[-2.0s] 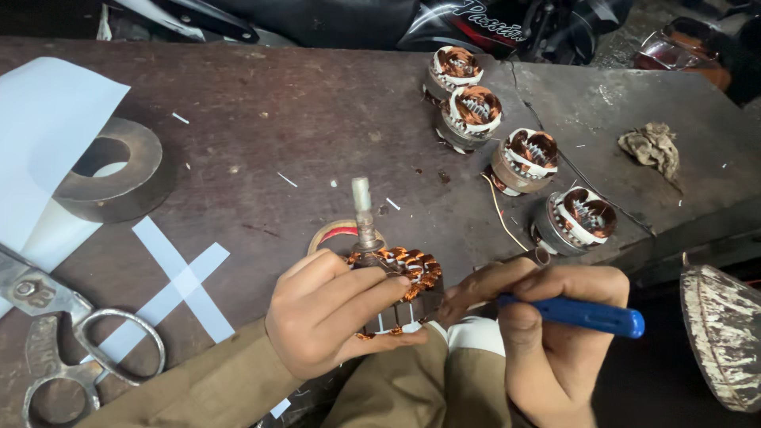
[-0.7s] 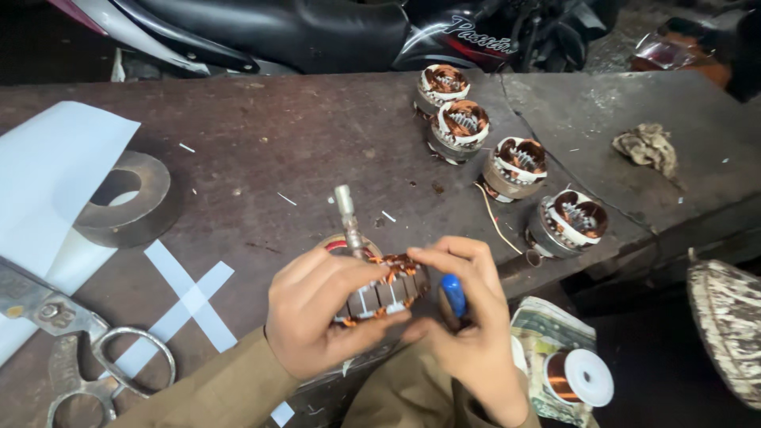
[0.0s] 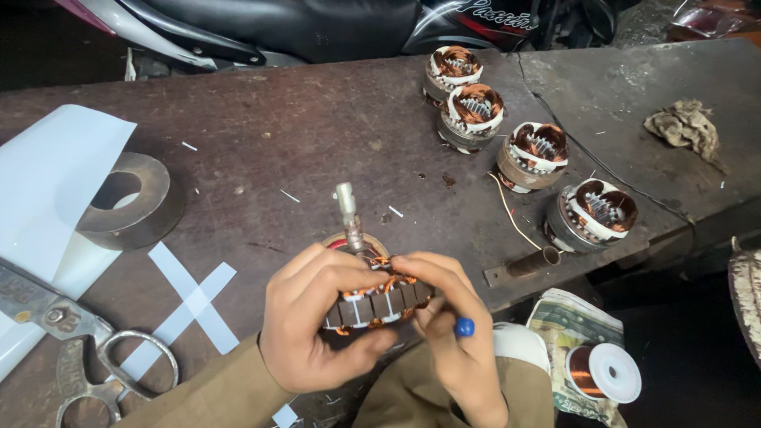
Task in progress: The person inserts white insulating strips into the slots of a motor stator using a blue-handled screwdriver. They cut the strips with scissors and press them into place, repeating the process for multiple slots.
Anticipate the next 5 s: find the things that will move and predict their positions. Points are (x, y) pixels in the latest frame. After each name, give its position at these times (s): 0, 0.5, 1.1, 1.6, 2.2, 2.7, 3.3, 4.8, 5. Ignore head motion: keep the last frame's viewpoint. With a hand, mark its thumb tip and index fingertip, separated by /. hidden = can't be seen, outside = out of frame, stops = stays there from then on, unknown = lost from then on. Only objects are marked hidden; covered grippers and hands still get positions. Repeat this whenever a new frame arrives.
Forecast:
copper-wound stator with shaft: (375, 297) (377, 297) (398, 290) (403, 288) (399, 288) (377, 288) (395, 284) (361, 265) (381, 296)
blue-handled screwdriver: (464, 328) (448, 321) (460, 300) (457, 302) (451, 297) (437, 296) (438, 291) (544, 327) (511, 198)
left hand: (393, 334)/(376, 281) (398, 322)/(378, 281) (423, 311)/(390, 276) (398, 324)/(396, 303) (399, 309)/(385, 288) (387, 310)/(374, 262) (399, 302)/(391, 275) (374, 268)/(354, 223) (402, 314)/(384, 270)
right hand: (437, 305)/(407, 265) (410, 306)/(393, 261) (451, 288)/(391, 242) (449, 295)/(395, 238) (435, 282)/(396, 234) (384, 312)/(389, 252) (386, 307)/(392, 247) (658, 270)/(579, 243) (590, 115)/(517, 122)

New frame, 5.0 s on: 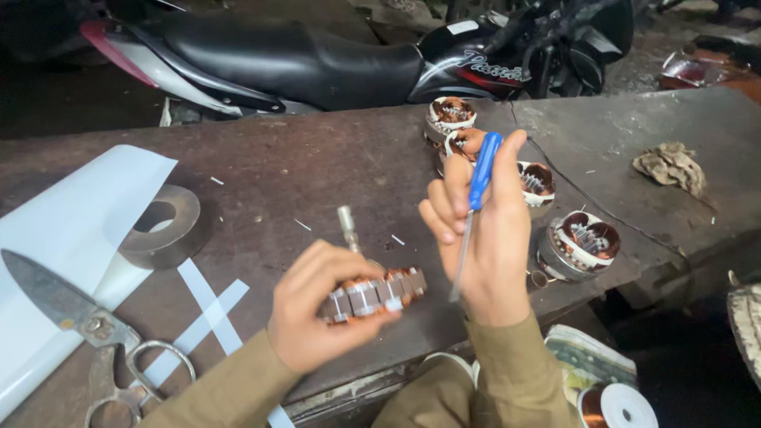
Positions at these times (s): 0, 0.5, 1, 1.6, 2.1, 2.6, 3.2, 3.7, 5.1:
copper-wound stator with shaft: (371, 294) (382, 308) (378, 306) (369, 305) (367, 303) (366, 295) (358, 249) (362, 249) (371, 292)
blue-handled screwdriver: (473, 208) (454, 320) (437, 335) (438, 345) (441, 352) (421, 328) (407, 268) (423, 279) (434, 314)
left hand: (389, 311)/(373, 270) (407, 348)/(391, 304) (405, 342)/(386, 299) (373, 336)/(372, 300) (383, 320)/(363, 294) (383, 330)/(364, 284) (366, 267)/(365, 254) (378, 271)/(368, 248) (385, 315)/(374, 271)
right hand: (529, 144)/(473, 149) (416, 382)/(404, 297) (392, 362)/(402, 296) (388, 363)/(406, 301) (398, 331)/(412, 316) (389, 354)/(402, 286) (367, 265)/(377, 212) (392, 261)/(394, 251) (388, 316)/(400, 269)

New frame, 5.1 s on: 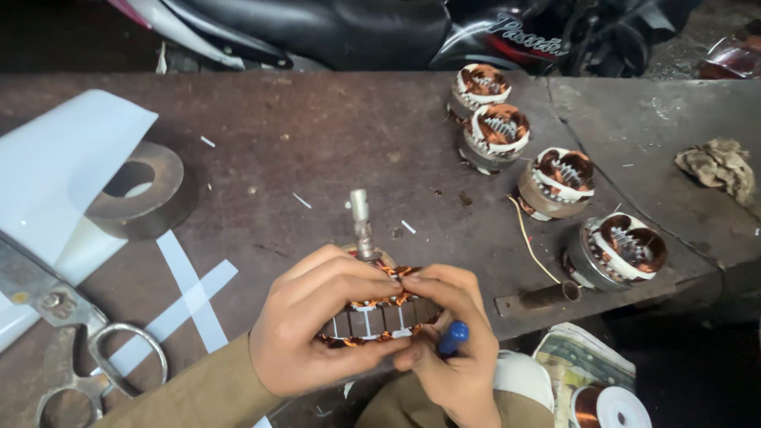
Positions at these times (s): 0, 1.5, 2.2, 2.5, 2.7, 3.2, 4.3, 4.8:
copper-wound stator with shaft: (378, 309) (379, 318) (354, 314) stops
blue-handled screwdriver: (452, 340) (536, 230) (393, 215) (405, 209) (403, 206) (398, 207) (394, 208) (392, 208)
left hand: (394, 342)/(385, 290) (401, 369)/(383, 318) (386, 354)/(374, 314) (383, 357)/(374, 305) stops
right hand: (395, 336)/(415, 281) (668, 149)/(533, 180) (418, 114)/(394, 190) (437, 106)/(410, 183) (437, 104)/(406, 179) (425, 103)/(399, 172) (417, 102)/(391, 166) (411, 106)/(385, 169)

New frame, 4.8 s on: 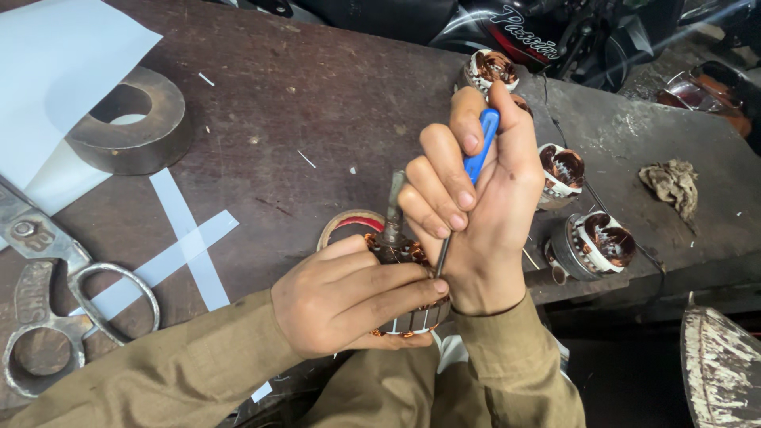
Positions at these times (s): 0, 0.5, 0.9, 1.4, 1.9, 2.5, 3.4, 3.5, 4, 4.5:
copper-wound stator with shaft: (398, 289) (399, 290) (397, 287) (403, 295) (402, 291) (403, 293) (403, 293) (405, 294) (426, 265) (423, 248)
blue-handled screwdriver: (467, 188) (457, 192) (476, 183) (470, 196) (471, 200) (472, 197) (455, 196) (455, 196) (550, 127) (449, 222)
left hand: (423, 334)/(436, 283) (422, 334)/(440, 284) (420, 337)/(431, 284) (432, 343)/(439, 294) (430, 344)/(436, 298) (432, 342)/(437, 296) (429, 346)/(435, 295) (430, 348)/(438, 295) (439, 302)/(455, 281) (427, 254)/(439, 232)
right hand: (507, 85)/(476, 147) (486, 84)/(464, 153) (530, 88)/(499, 142) (509, 95)/(483, 152) (511, 95)/(484, 156) (511, 95)/(486, 154) (483, 90)/(461, 155) (475, 91)/(456, 155) (663, 4)/(579, 48) (435, 237)/(445, 201)

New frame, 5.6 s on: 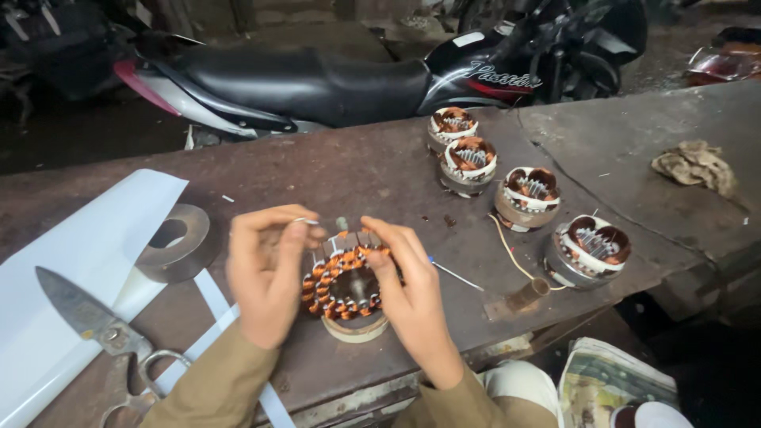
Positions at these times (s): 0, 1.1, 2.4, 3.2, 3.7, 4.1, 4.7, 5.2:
copper-wound stator with shaft: (347, 276) (353, 277) (365, 273) (346, 283) (329, 284) (328, 283) (320, 280) (314, 285)
small white insulating strip: (307, 221) (388, 197) (416, 265) (381, 282) (357, 289) (355, 298) (353, 296) (349, 300)
left hand: (298, 227)/(290, 216) (377, 195)/(382, 185) (379, 290)/(353, 246) (333, 316)/(332, 267) (330, 316)/(328, 266) (337, 323)/(328, 265) (334, 308)/(323, 268) (329, 310)/(319, 269)
right hand: (372, 252)/(366, 224) (380, 239)/(397, 223) (421, 266)/(425, 253) (403, 301)/(392, 286) (381, 323)/(368, 295) (382, 326)/(366, 302) (380, 324)/(365, 297) (377, 320)/(357, 303)

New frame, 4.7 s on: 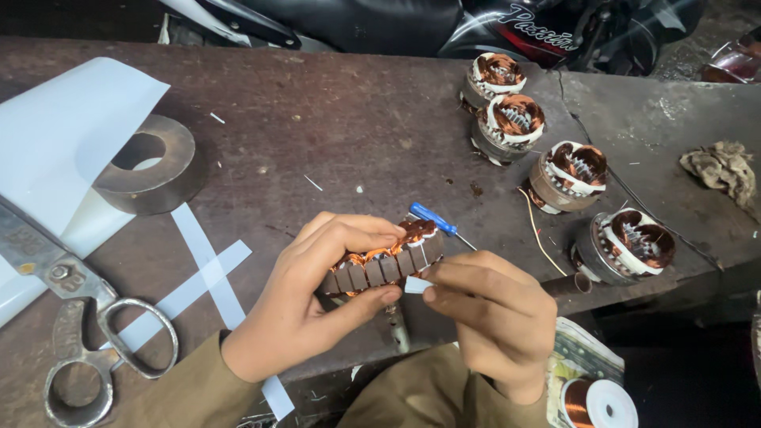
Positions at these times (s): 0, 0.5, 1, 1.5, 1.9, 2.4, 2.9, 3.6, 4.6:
copper-wound stator with shaft: (380, 262) (376, 268) (367, 266) (352, 277) (357, 276) (361, 274) (358, 273) (364, 266) (356, 270)
small white insulating strip: (417, 285) (411, 288) (398, 288) (385, 290) (390, 294) (392, 295) (383, 290) (394, 281) (359, 303)
left hand: (393, 297)/(389, 249) (391, 301)/(387, 249) (386, 299)/(379, 251) (372, 302)/(369, 249) (370, 303)/(371, 249) (373, 304)/(373, 251) (370, 302)/(367, 249) (376, 294)/(373, 243) (329, 321)/(324, 295)
right hand: (447, 323)/(438, 291) (440, 316)/(427, 297) (409, 318)/(407, 302) (391, 338)/(377, 302) (412, 327)/(399, 303) (408, 343)/(392, 309) (384, 325)/(378, 298) (394, 314)/(389, 290) (384, 293)/(383, 244)

